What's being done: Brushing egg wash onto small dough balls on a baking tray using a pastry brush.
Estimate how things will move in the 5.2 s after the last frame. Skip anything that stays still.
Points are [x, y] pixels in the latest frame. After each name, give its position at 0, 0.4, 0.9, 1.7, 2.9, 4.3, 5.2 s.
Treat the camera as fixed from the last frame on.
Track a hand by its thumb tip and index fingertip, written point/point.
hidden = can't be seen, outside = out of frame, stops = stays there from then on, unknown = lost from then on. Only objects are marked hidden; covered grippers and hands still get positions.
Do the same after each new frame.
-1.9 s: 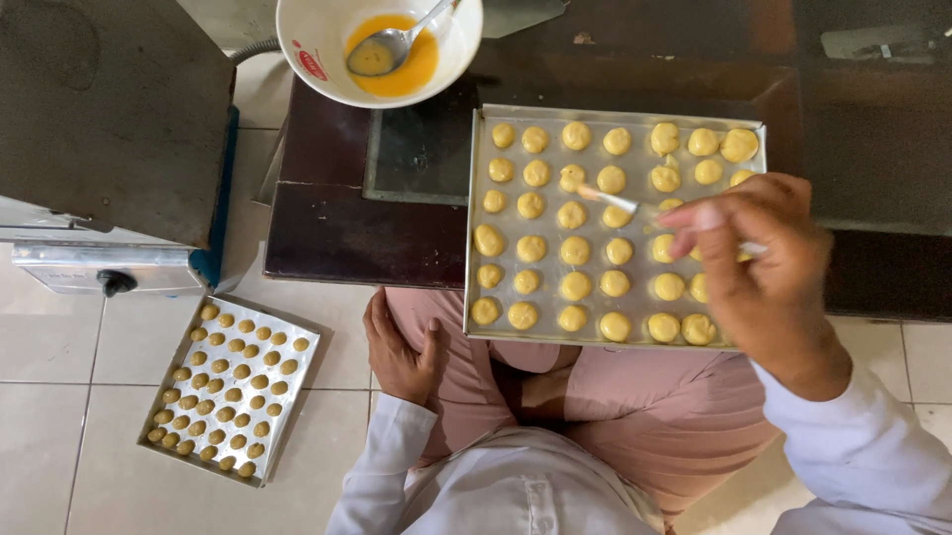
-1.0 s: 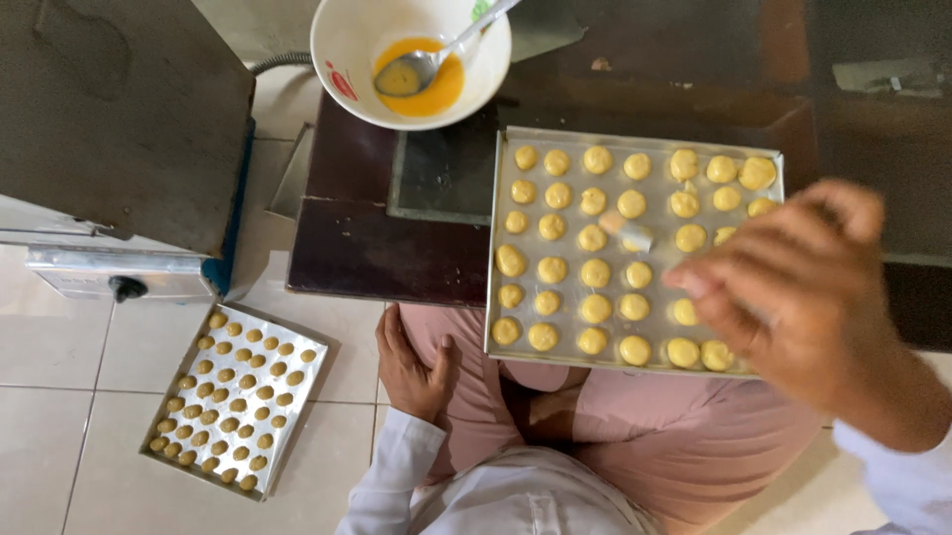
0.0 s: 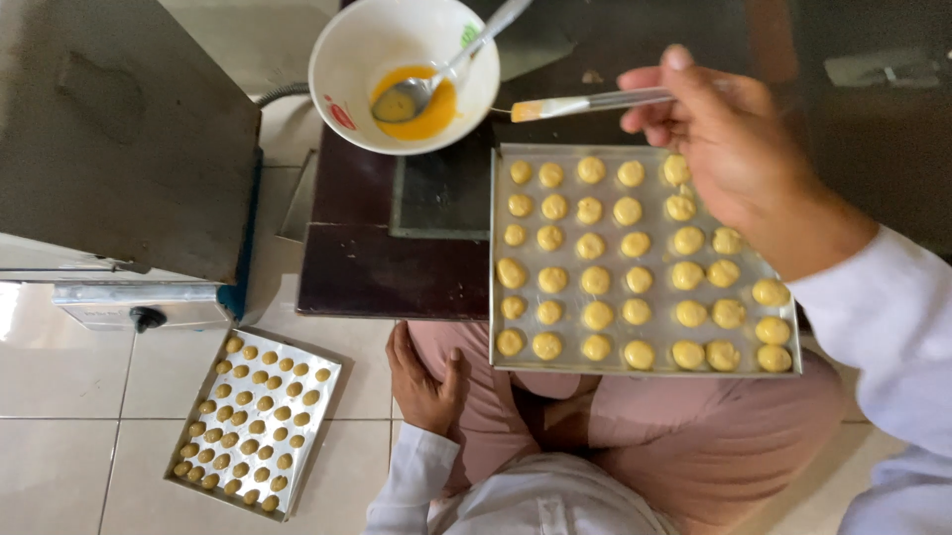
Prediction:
small pastry brush with a clear handle: [617, 100] [703, 322] [662, 358] [671, 367] [685, 395] [696, 376] [706, 400]
right hand: [678, 66]/[636, 90] [720, 344]/[712, 326] [665, 382]/[654, 366] [674, 391]/[667, 374] [697, 419]/[687, 414] [704, 390]/[697, 388] [738, 390]/[710, 407]

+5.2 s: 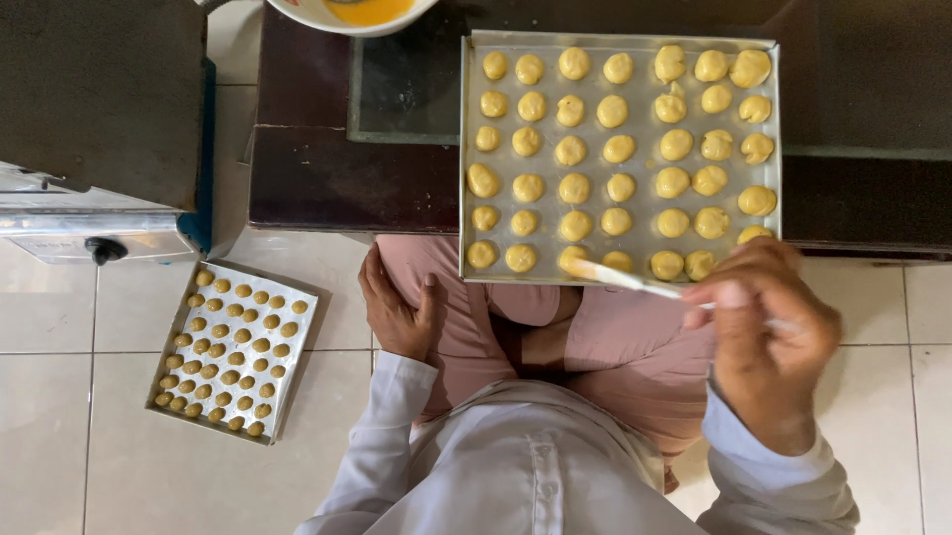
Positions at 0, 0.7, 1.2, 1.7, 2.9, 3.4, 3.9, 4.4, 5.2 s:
small pastry brush with a clear handle: [683, 297] [689, 298] [688, 306] outside [714, 62] [719, 99] [706, 89] [712, 92] [700, 165]
right hand: [717, 282]/[687, 306] [729, 274]/[699, 303] [713, 313]/[694, 325] outside [714, 78]/[692, 63] [723, 112]/[708, 107] [701, 110]/[690, 104] [712, 102]/[697, 100] [709, 190]/[696, 179]

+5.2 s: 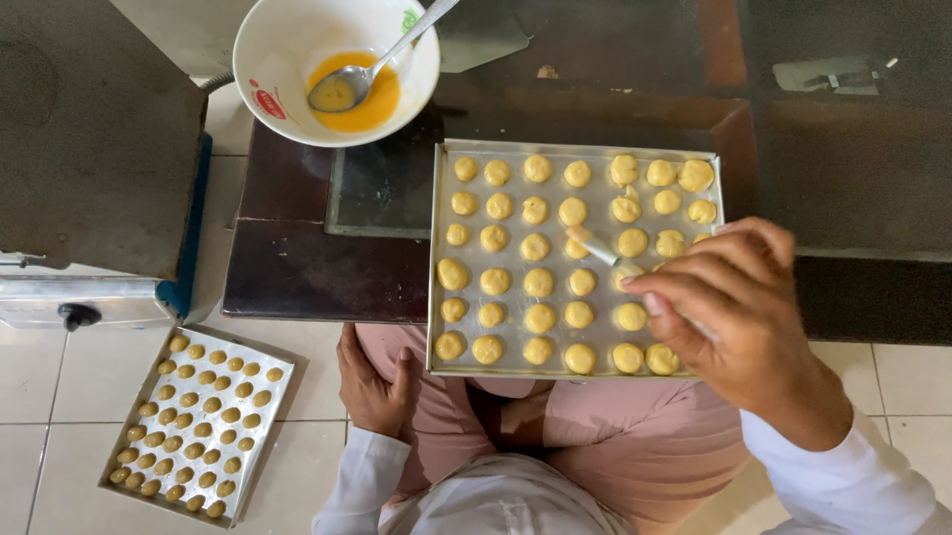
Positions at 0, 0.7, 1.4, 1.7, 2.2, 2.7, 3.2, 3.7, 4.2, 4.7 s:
small pastry brush with a clear handle: [635, 276] [693, 187] [656, 232] [669, 208] [667, 306] [677, 227] [697, 254] [668, 297] [691, 273] [676, 256]
right hand: [643, 301]/[634, 287] [720, 167]/[697, 181] [665, 221]/[652, 231] [684, 196]/[672, 207] [668, 317]/[666, 306] [706, 191]/[692, 219] [732, 224]/[716, 246] [657, 310]/[686, 314] [710, 263]/[704, 272] [690, 251]/[694, 259]

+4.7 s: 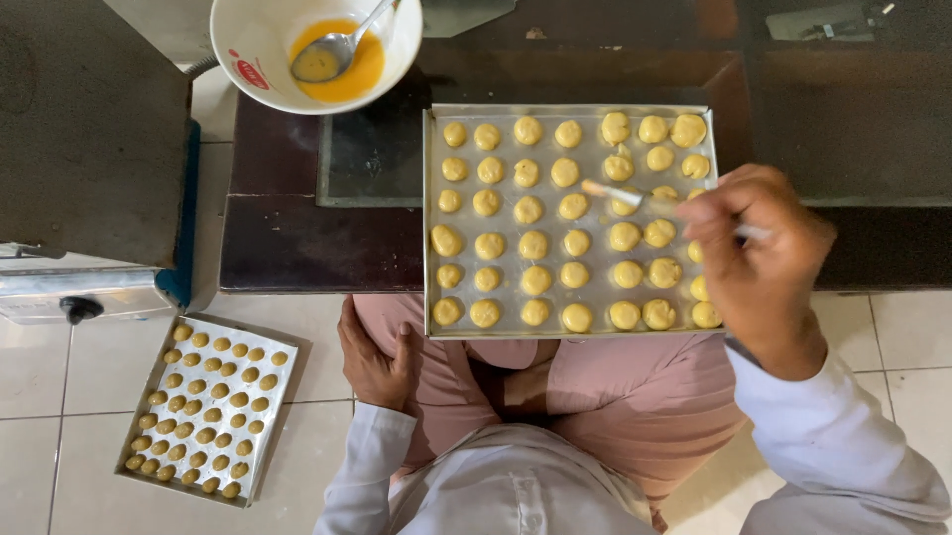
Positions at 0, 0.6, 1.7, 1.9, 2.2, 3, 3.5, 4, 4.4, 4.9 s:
small pastry brush with a clear handle: [674, 210] [666, 302] [659, 257] [654, 253] [657, 239] [657, 303] [705, 287] [655, 335] [667, 333] [627, 331]
right hand: [688, 203]/[692, 211] [662, 334]/[674, 323] [674, 239]/[676, 253] [664, 234]/[668, 245] [655, 221]/[667, 232] [643, 329]/[660, 322] [749, 264]/[736, 273] [646, 364]/[659, 352] [673, 348]/[678, 340] [621, 353]/[636, 346]

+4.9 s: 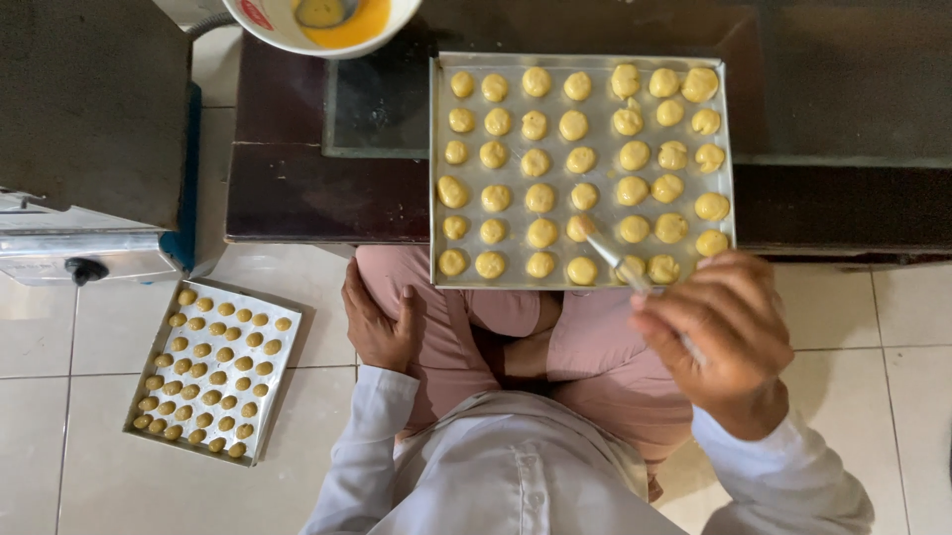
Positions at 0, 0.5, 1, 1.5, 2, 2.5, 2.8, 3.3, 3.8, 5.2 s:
small pastry brush with a clear handle: [638, 288] [649, 298] [675, 344] [708, 299] [604, 12] outside outside [749, 59] [736, 77] [707, 130]
right hand: [632, 310]/[647, 304] [627, 324]/[647, 317] [662, 377]/[681, 367] [731, 309]/[736, 309] [607, 32]/[598, 2] outside outside [778, 52]/[757, 48] [744, 79]/[739, 73] [721, 169]/[701, 130]

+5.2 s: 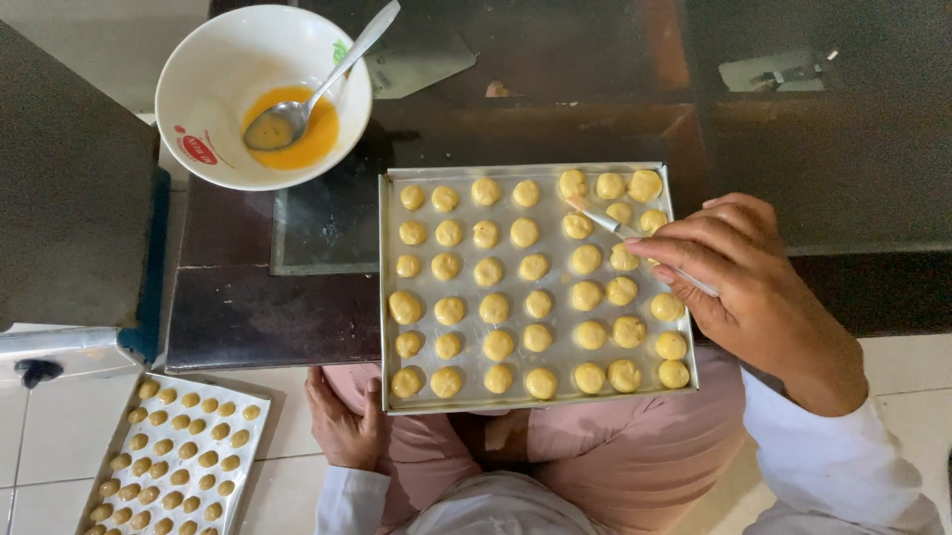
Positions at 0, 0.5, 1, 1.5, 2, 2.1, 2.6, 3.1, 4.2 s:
small pastry brush with a clear handle: [641, 245] [654, 242] [668, 230] [670, 228] [690, 251] [690, 263] [673, 268] [674, 254] [634, 285]
right hand: [658, 280]/[634, 247] [665, 273]/[646, 238] [678, 242]/[664, 226] [700, 225]/[680, 223] [707, 246]/[701, 246] [707, 261]/[694, 259] [693, 267]/[677, 266] [694, 251]/[679, 253] [645, 319]/[634, 293]

